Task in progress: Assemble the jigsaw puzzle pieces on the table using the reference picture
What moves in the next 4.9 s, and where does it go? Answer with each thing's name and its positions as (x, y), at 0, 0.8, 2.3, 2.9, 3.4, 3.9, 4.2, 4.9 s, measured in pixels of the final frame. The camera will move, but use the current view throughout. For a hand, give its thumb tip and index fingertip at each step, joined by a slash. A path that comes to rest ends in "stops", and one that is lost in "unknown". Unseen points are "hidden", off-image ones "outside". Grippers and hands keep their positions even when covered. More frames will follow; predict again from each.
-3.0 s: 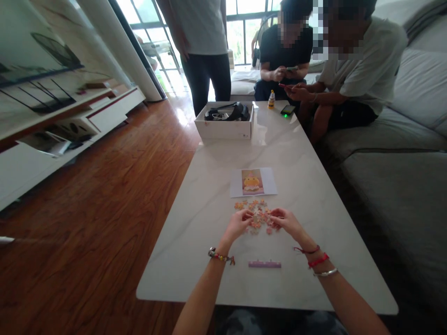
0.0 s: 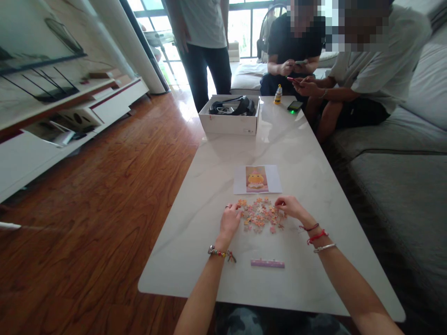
small greenish jigsaw piece: hidden hidden (261, 200) (265, 212) (264, 219) (264, 222) (264, 234) (261, 236)
small greenish jigsaw piece: hidden (272, 201) (270, 199) (269, 212) (269, 219) (267, 221) (268, 234) (266, 238)
left hand: (241, 212)/(242, 209) (246, 215)/(246, 210) (263, 204)/(261, 202) (268, 215)/(266, 214) (268, 221)/(265, 220) (268, 221)/(266, 225) (266, 234)/(265, 234) (261, 239)/(262, 235)
right hand: (277, 207)/(275, 208) (273, 204)/(271, 203) (272, 202)/(270, 200) (271, 214)/(272, 212) (269, 220)/(270, 218) (266, 222)/(269, 220) (267, 233)/(269, 233) (270, 239)/(270, 240)

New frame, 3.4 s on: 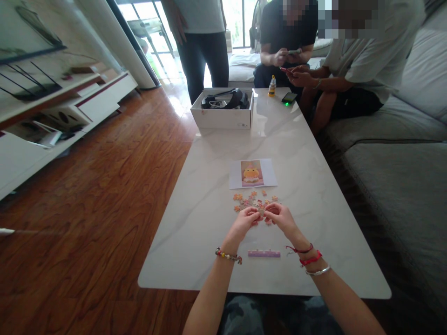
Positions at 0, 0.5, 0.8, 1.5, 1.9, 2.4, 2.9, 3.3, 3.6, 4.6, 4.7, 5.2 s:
small greenish jigsaw piece: (259, 212) (259, 215) (259, 226) (256, 229) (256, 230) (258, 230) (259, 233) (261, 233) (256, 233) stops
small greenish jigsaw piece: (263, 212) (261, 214) (263, 226) (262, 230) (261, 231) (261, 230) (262, 232) (265, 232) (261, 233) stops
left hand: (262, 214)/(260, 213) (262, 214)/(261, 217) (261, 226)/(260, 226) (257, 231)/(258, 227) (257, 234)/(258, 232) (257, 238)/(261, 233) (256, 244)/(260, 235) (257, 243)/(263, 237) (248, 222)/(255, 221) (247, 202)/(249, 199) (245, 203)/(246, 201) (245, 204)/(245, 202)
right hand: (263, 212)/(265, 211) (260, 214)/(264, 213) (262, 226)/(264, 225) (265, 230)/(265, 232) (263, 232)/(265, 233) (263, 230)/(263, 233) (264, 232)/(263, 234) (271, 239)/(264, 239) (268, 218)/(264, 219) (269, 197)/(267, 197) (270, 197)/(268, 197) (258, 199)/(255, 196)

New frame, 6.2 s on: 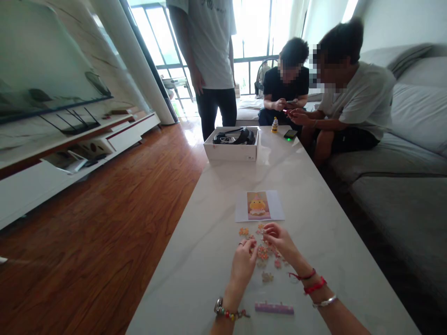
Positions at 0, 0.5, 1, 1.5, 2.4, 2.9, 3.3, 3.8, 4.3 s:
small pale jigsaw piece: (256, 243) (266, 231) (269, 233) (270, 236) (271, 232) (271, 237) (271, 243) (269, 224) (269, 256)
small pale jigsaw piece: (265, 233) (271, 230) (273, 232) (273, 236) (274, 233) (274, 237) (273, 243) (272, 223) (272, 257)
left hand: (257, 247)/(259, 243) (269, 235)/(267, 235) (268, 236)/(267, 235) (272, 239)/(270, 233) (272, 235)/(271, 233) (273, 242)/(273, 238) (273, 250)/(273, 246) (269, 228)/(270, 227) (272, 262)/(272, 268)
right hand: (263, 235)/(263, 231) (273, 234)/(273, 231) (276, 235)/(274, 231) (276, 244)/(275, 240) (275, 237)/(272, 232) (276, 246)/(271, 234) (274, 253)/(271, 244) (274, 225)/(274, 224) (273, 265)/(273, 261)

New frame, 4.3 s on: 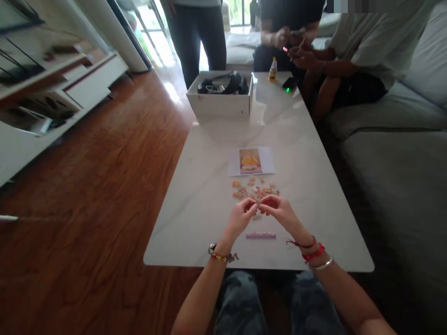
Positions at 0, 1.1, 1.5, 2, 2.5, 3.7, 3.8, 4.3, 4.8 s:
small pale jigsaw piece: (257, 204) (250, 213) (251, 215) stops
small pale jigsaw piece: (259, 204) (256, 215) (256, 215) (256, 215) (257, 215) (254, 218) (255, 217) stops
left hand: (259, 208)/(259, 212) (246, 217)/(252, 215) (250, 217)/(249, 215) (250, 220)/(249, 217) (249, 221)/(250, 220) (250, 225)/(252, 224) stops
right hand: (260, 210)/(260, 207) (261, 219)/(258, 219) (260, 219)/(258, 218) (260, 219)/(258, 219) (261, 220)/(255, 216) (259, 228)/(256, 227) (260, 227)/(255, 225) (262, 221)/(259, 220) (260, 220)/(258, 221)

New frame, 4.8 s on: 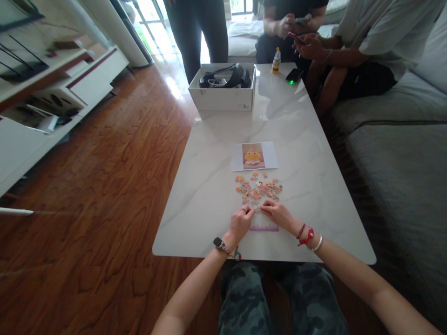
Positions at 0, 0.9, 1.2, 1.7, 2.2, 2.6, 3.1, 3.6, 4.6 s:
left hand: (251, 215)/(254, 214) (252, 212)/(255, 208) (252, 213)/(254, 211) (245, 182)/(246, 179) (246, 188)/(247, 187) (244, 186)/(245, 184) (245, 191)/(246, 188) (257, 187)/(257, 183) (251, 187)/(252, 183)
right hand: (263, 211)/(260, 212) (269, 209)/(262, 204) (269, 211)/(262, 205) (263, 178)/(261, 175) (260, 177)/(260, 179) (255, 183)/(254, 180) (263, 179)/(261, 177) (263, 185)/(260, 184) (270, 180)/(265, 179)

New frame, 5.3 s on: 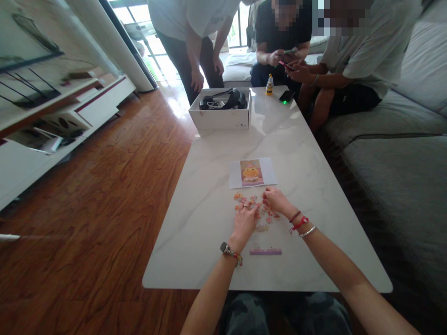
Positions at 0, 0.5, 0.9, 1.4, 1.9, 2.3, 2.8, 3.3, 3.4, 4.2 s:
left hand: (258, 213)/(261, 204) (256, 212)/(259, 205) (257, 213)/(259, 205) (253, 212)/(257, 205) (254, 210)/(257, 203) (255, 206)/(257, 198) (259, 222)/(262, 214) (261, 229)/(263, 220) (260, 230)/(263, 221) (245, 226)/(247, 218)
right hand: (266, 200)/(265, 201) (267, 196)/(265, 197) (267, 201)/(265, 199) (261, 200)/(262, 201) (264, 197)/(263, 199) (268, 195)/(266, 196) (277, 212)/(274, 212) (279, 217)/(276, 213) (281, 218)/(279, 213) (284, 204)/(283, 204)

